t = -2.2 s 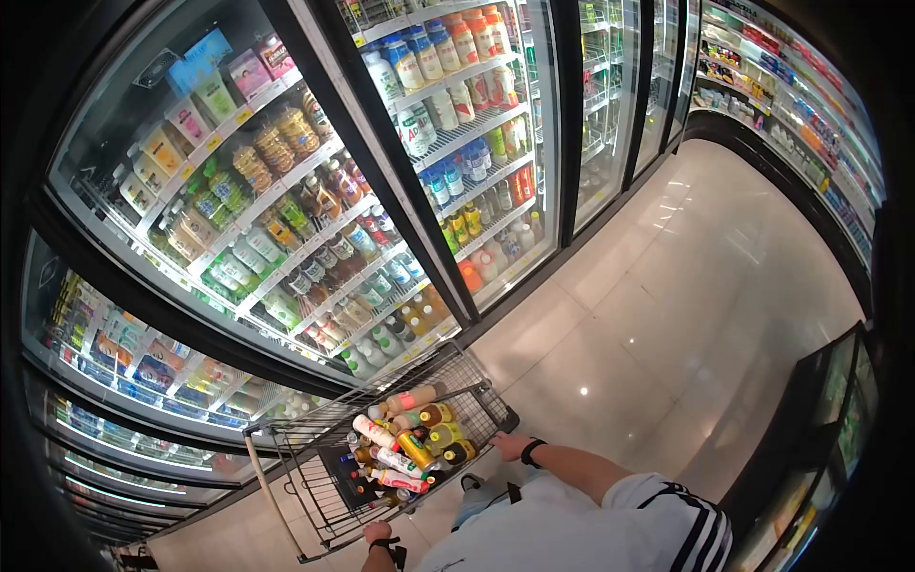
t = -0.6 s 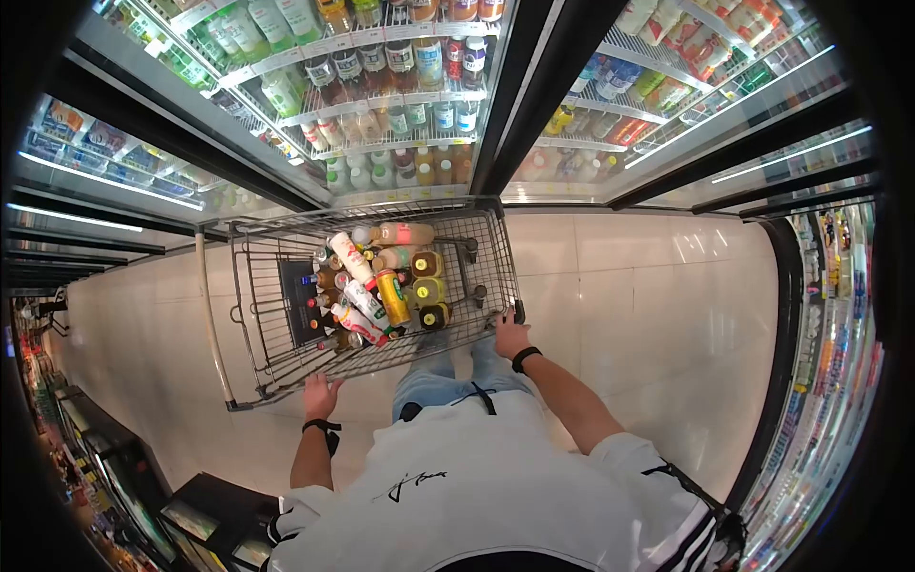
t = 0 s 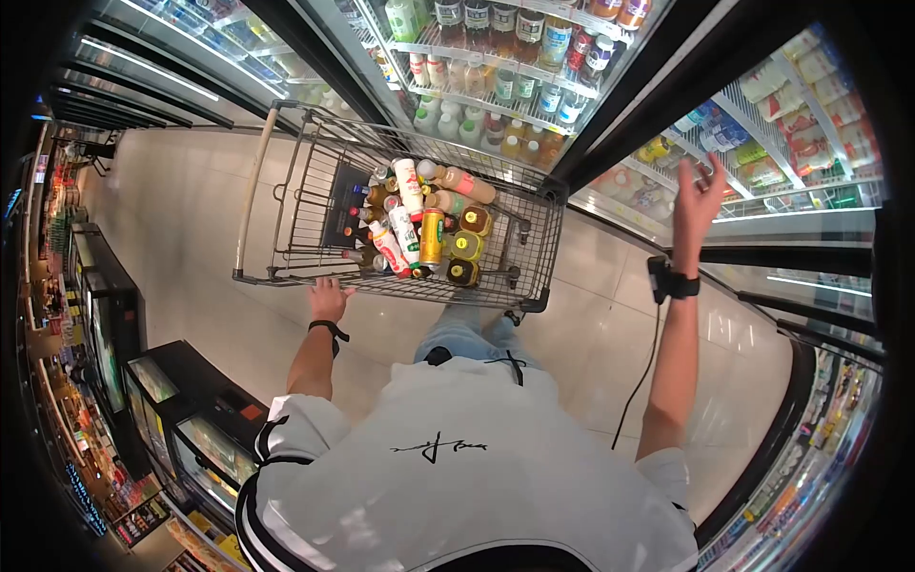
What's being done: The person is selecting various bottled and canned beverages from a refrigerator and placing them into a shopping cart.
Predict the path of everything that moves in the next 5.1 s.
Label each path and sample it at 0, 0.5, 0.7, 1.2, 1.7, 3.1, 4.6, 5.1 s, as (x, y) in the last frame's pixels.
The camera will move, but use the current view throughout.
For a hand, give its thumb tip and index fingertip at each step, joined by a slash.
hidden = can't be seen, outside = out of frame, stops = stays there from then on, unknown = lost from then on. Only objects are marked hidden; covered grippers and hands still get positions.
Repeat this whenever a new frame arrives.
glass refrigerator door: (729, 164) (716, 153) (721, 157) (716, 211) (717, 316) (782, 374) (775, 401) (777, 385)
red-capped white strawberry drink bottle: (409, 187) (409, 187) (409, 187) (409, 187) (405, 175) (626, 303) (688, 372) (682, 367)
left hand: (352, 287)/(332, 279) (348, 288)/(331, 281) (346, 288)/(331, 280) (348, 287)/(332, 280) (420, 191)/(397, 192) (595, 321)/(596, 280) (741, 345)/(745, 342) (742, 318)/(736, 321)
right hand: (678, 159)/(703, 152) (677, 83)/(689, 83) (679, 85)/(691, 86) (694, 201)/(708, 194) (709, 406)/(718, 393) (686, 431)/(698, 428) (694, 437)/(704, 435) (691, 430)/(700, 428)

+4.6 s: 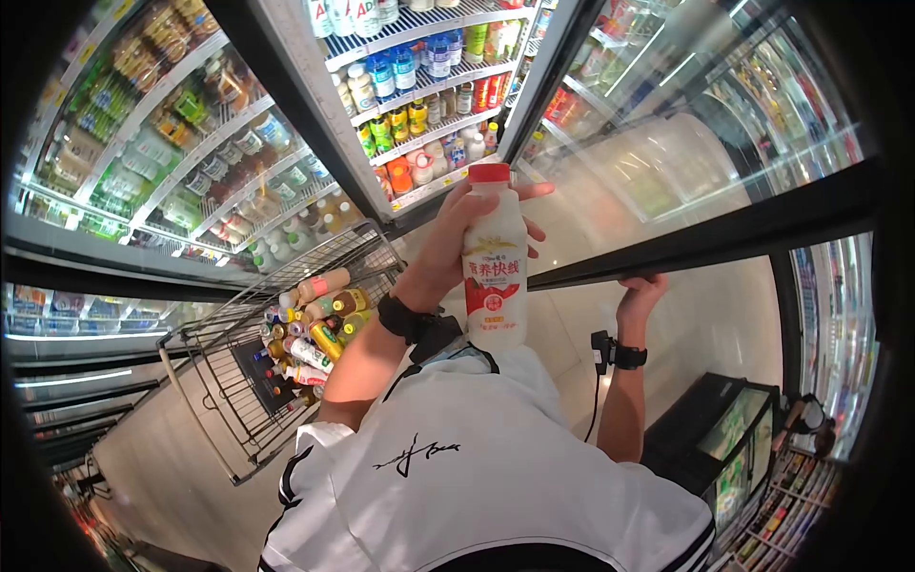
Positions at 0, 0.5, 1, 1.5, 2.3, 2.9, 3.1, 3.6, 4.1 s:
glass refrigerator door: (672, 164) (655, 153) (665, 143) (688, 124) (662, 154) (665, 149) (661, 140) (614, 166) (447, 135)
red-capped white strawberry drink bottle: (495, 257) (486, 260) (467, 235) outside outside stops
left hand: (488, 191)/(512, 179) (454, 177)/(477, 179) (477, 183)/(466, 146) (503, 0)/outside outside outside outside (405, 248)/(407, 248) (307, 367)/(309, 369)
right hand: (627, 275)/(634, 263) (614, 274)/(620, 264) (626, 271)/(637, 247) (668, 259)/(670, 248) (693, 290)/(683, 297) (701, 269)/(687, 280) (696, 262)/(685, 276) (642, 250)/(628, 258) (427, 133)/(417, 128)

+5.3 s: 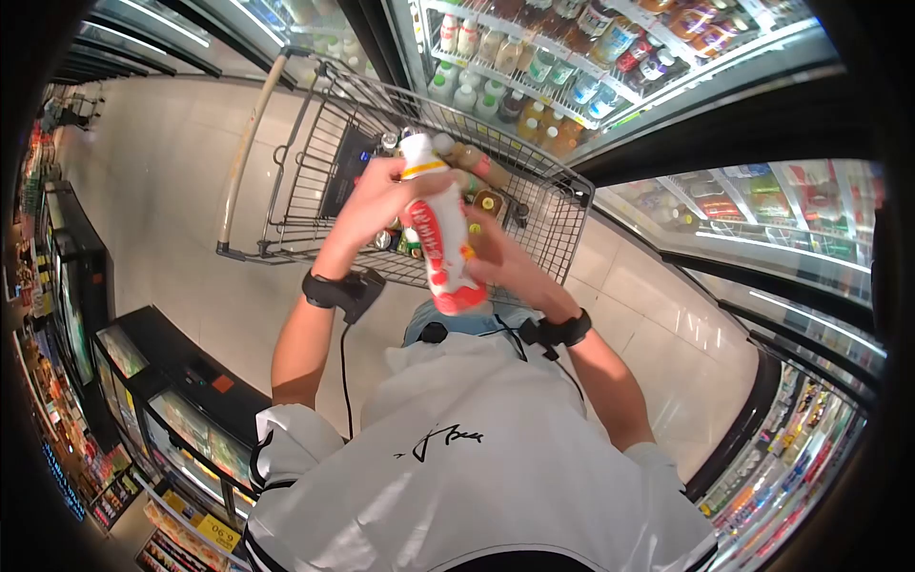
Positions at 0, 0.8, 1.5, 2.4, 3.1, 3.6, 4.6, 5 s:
glass refrigerator door: (743, 214) (743, 214) (743, 214) (743, 214) (743, 214) (743, 214) (822, 407) (787, 443)
red and white peanut milk bottle: (440, 229) (625, 312) (736, 397) (727, 426) (728, 384) (659, 312) (716, 320) (835, 295)
left hand: (443, 177)/(440, 184) (578, 246)/(582, 197) (696, 262)/(699, 223) (709, 283)/(684, 214) (710, 281)/(710, 209) (652, 249)/(651, 203) (698, 290)/(708, 240) (814, 289)/(828, 265)
right hand: (474, 260)/(473, 210) (563, 309)/(541, 260) (607, 367)/(644, 298) (631, 408)/(629, 298) (592, 360)/(652, 301) (693, 267)/(715, 238) (762, 401)/(777, 380) (725, 488)/(720, 482)

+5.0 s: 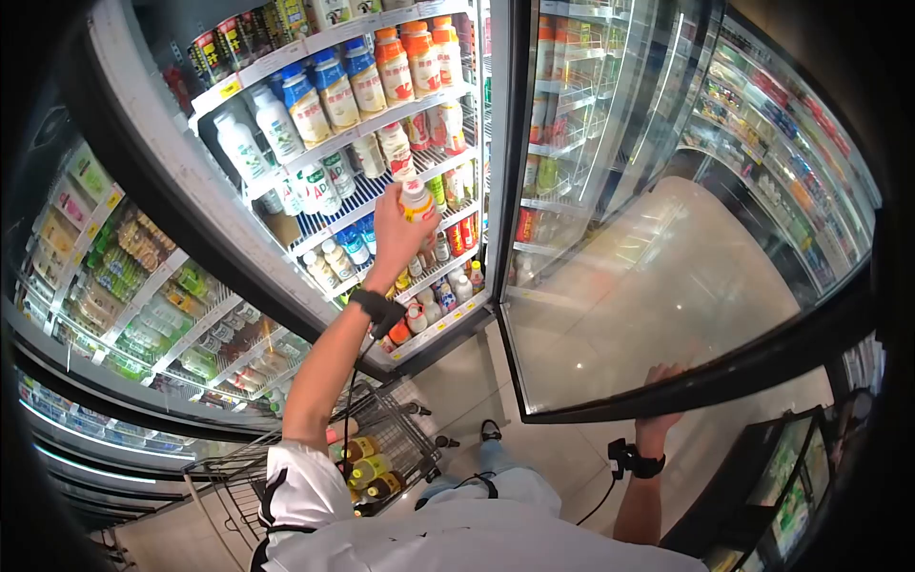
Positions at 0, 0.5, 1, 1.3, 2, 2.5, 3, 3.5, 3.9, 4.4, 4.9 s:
glass refrigerator door: (658, 243) (657, 218) (648, 220) (645, 219) (650, 219) (588, 284) (402, 284) (382, 254) stops
red and white peanut milk bottle: (416, 202) (471, 92) (461, 104) (464, 104) (298, 258) stops
green-capped white AD milk bottle: (327, 487) (327, 487) (327, 487) (327, 487) (327, 487) (327, 487) (327, 487) (327, 487) (327, 487) (344, 491) (268, 503)
left hand: (432, 222)/(406, 198) (454, 136)/(447, 110) (443, 117)/(423, 103) (444, 116)/(424, 103) (458, 167)/(441, 142) (409, 402)/(412, 402) (335, 518)/(338, 524) (345, 521)/(344, 525) (339, 505)/(340, 509) (365, 501)/(365, 507) (264, 501)/(257, 506)
right hand: (683, 365)/(669, 373) (715, 361)/(713, 355) (729, 367)/(721, 359) (735, 345)/(730, 354) (722, 336)/(707, 351) (632, 381)/(614, 397) (345, 325)/(343, 311) (288, 260)/(299, 258) (326, 324)/(344, 305) (413, 451)/(428, 443) (332, 477)/(331, 467)

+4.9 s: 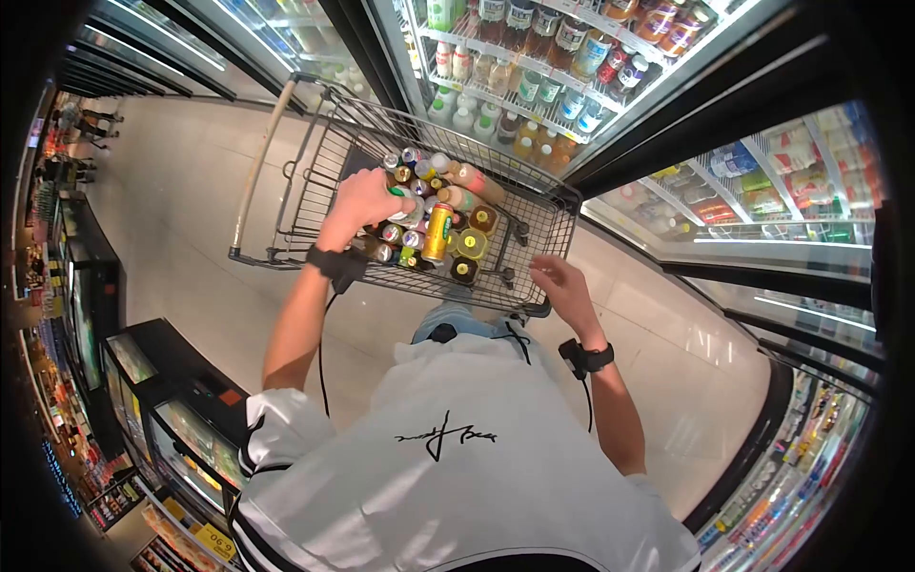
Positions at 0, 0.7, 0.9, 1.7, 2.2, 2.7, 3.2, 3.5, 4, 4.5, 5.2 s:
green-capped white AD milk bottle: (400, 204) (603, 286) (617, 285) (600, 278) (593, 279) (593, 281) (592, 284) (593, 286) (599, 286) (600, 280) (610, 279)
left hand: (404, 201)/(378, 194) (599, 196)/(631, 216) (624, 224)/(665, 264) (599, 210)/(641, 268) (588, 211)/(630, 261) (585, 216)/(618, 250) (584, 221)/(615, 255) (585, 224)/(613, 258) (597, 225)/(616, 262) (596, 217)/(616, 256) (626, 265)/(639, 240)
right hand: (533, 269)/(533, 254) (643, 363)/(572, 327) (642, 365)/(585, 323) (609, 360)/(570, 296) (615, 362)/(565, 301) (612, 360)/(572, 304) (610, 362)/(566, 310) (610, 364)/(571, 310) (615, 359)/(572, 311) (619, 355)/(569, 310) (630, 347)/(566, 305)

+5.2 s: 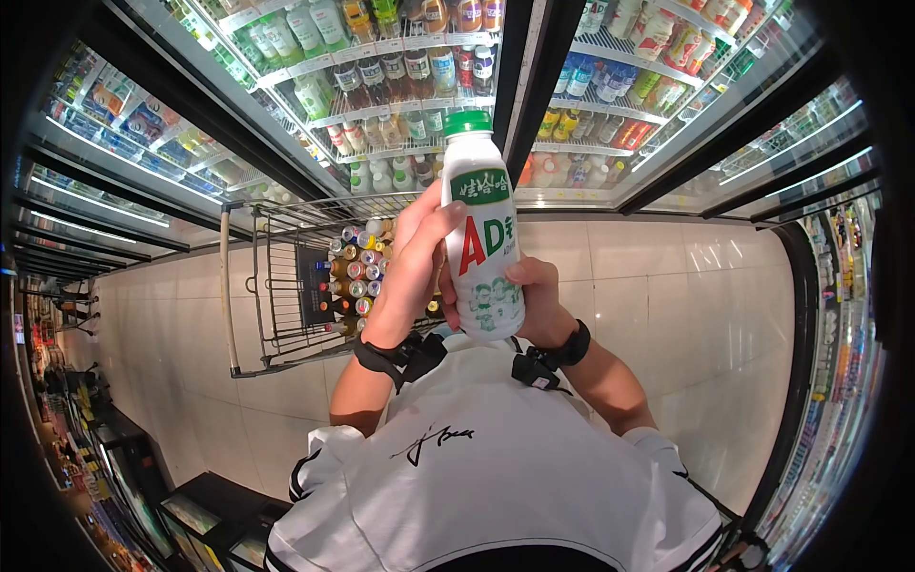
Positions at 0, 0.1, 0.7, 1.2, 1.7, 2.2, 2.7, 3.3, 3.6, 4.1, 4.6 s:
glass refrigerator door: (626, 83) (626, 83) (626, 83) (626, 83) (626, 83) (626, 83) (626, 83) (626, 83) (626, 83) (626, 83) (651, 53)
green-capped white AD milk bottle: (482, 226) (482, 225) (484, 218) (487, 216) (482, 221) (483, 225) (473, 221) (470, 212) (466, 212) (455, 215) (429, 225)
left hand: (451, 200)/(480, 180) (450, 199)/(479, 177) (446, 184)/(479, 176) (456, 186)/(484, 172) (458, 184)/(483, 168) (467, 188)/(474, 168) (472, 183)/(455, 164) (453, 162)/(470, 159) (458, 166)/(471, 159) (452, 169)/(457, 157) (402, 172)/(414, 174)
right hand: (516, 265)/(448, 264) (515, 264)/(448, 263) (524, 249)/(449, 250) (524, 248)/(453, 249) (511, 263)/(455, 246) (515, 266)/(455, 250) (482, 271)/(464, 220) (452, 268)/(475, 210) (445, 264)/(479, 207) (445, 262)/(465, 210) (563, 56)/(604, 42)

